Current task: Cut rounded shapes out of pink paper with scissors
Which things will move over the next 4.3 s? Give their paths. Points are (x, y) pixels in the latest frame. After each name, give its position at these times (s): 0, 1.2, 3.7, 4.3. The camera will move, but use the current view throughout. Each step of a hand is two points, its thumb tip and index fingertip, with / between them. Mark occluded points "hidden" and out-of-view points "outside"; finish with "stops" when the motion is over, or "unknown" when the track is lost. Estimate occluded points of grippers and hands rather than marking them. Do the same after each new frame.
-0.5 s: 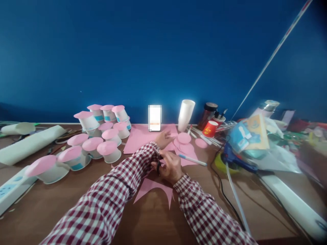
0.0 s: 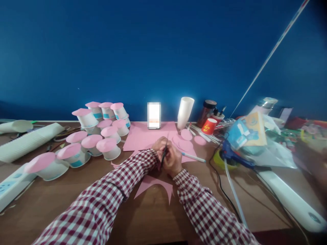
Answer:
scissors: (164, 154) (173, 144) (172, 153) (166, 150)
pink paper square: (185, 148) (185, 148) (180, 142) (154, 124)
pile of pink paper scraps: hidden (155, 169) (119, 182) (119, 182)
left hand: (173, 147)/(170, 150) (148, 174)/(152, 163) (179, 143)/(178, 141) (145, 132)/(145, 129)
right hand: (160, 152)/(161, 148) (169, 140)/(169, 140) (165, 150)/(171, 139) (164, 145)/(167, 137)

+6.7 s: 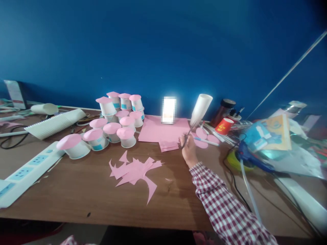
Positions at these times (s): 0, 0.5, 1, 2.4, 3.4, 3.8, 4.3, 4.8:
scissors: (186, 137) hidden hidden (183, 140) (184, 138) (183, 138) (200, 135) (185, 137)
pink paper square: (169, 146) (169, 146) (169, 144) (170, 139) (170, 136) (167, 136) (152, 126) (161, 131)
pink paper square: (170, 148) (170, 148) (170, 148) (170, 140) (171, 139) (170, 140) (188, 130) (174, 138)

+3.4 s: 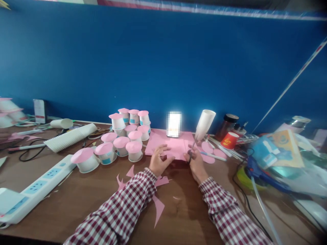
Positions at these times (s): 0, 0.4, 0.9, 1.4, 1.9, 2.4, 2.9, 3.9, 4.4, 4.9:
scissors: (191, 152) (190, 153) (207, 149) (192, 151) (194, 151) (201, 151) (200, 153) (191, 155) stops
pink paper square: (177, 150) (174, 150) (159, 140) (168, 144) (171, 149) stops
pink paper square: (179, 153) (178, 154) (195, 144) (181, 153) (184, 153) (190, 153) (188, 157) (183, 156) (183, 159) (183, 160)
left hand: (173, 158)/(171, 150) (168, 152)/(165, 152) (157, 144)/(153, 145) (163, 147)/(161, 149) (166, 149)/(162, 153) (165, 149)/(163, 153) (166, 149)/(163, 153) (167, 151)/(164, 153) stops
right hand: (184, 152)/(188, 146) (182, 153)/(187, 147) (200, 147)/(204, 144) (186, 151)/(189, 147) (189, 151)/(192, 148) (198, 153)/(199, 147) (197, 156)/(198, 149) (187, 157)/(190, 152) (187, 158)/(188, 154) (185, 160)/(187, 154)

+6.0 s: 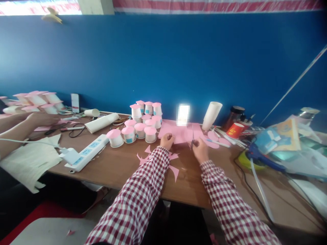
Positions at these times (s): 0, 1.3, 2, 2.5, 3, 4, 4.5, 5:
right hand: (188, 140)/(194, 145) (190, 141)/(193, 137) (190, 142)/(192, 137) (190, 141)/(194, 137) (190, 141)/(193, 137) (191, 140)/(195, 136) (189, 141)/(192, 137) (189, 141)/(192, 137)

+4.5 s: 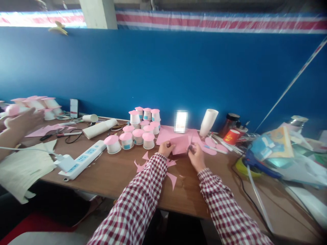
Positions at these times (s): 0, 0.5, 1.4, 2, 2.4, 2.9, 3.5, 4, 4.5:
pink paper square: (180, 145) (180, 143) (179, 143) (179, 142) (178, 141) stops
pink paper square: (182, 146) (183, 144) (183, 144) (184, 143) (184, 142) (191, 140) (191, 141) (192, 142) (196, 144)
right hand: (187, 147)/(190, 143) (187, 148)/(190, 143) (188, 148)/(190, 143) (186, 147)/(188, 142) (184, 147)/(187, 143) (188, 145)/(195, 137) (188, 147)/(195, 136) (190, 145)/(195, 145) (192, 145)/(194, 143)

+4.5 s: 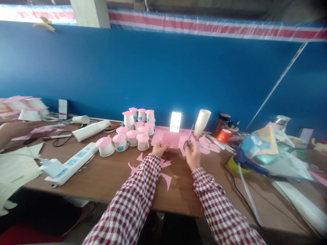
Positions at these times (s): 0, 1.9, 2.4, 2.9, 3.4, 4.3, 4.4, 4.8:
scissors: (189, 141) (179, 148) stops
right hand: (186, 145)/(188, 144) (178, 152)/(178, 145) stops

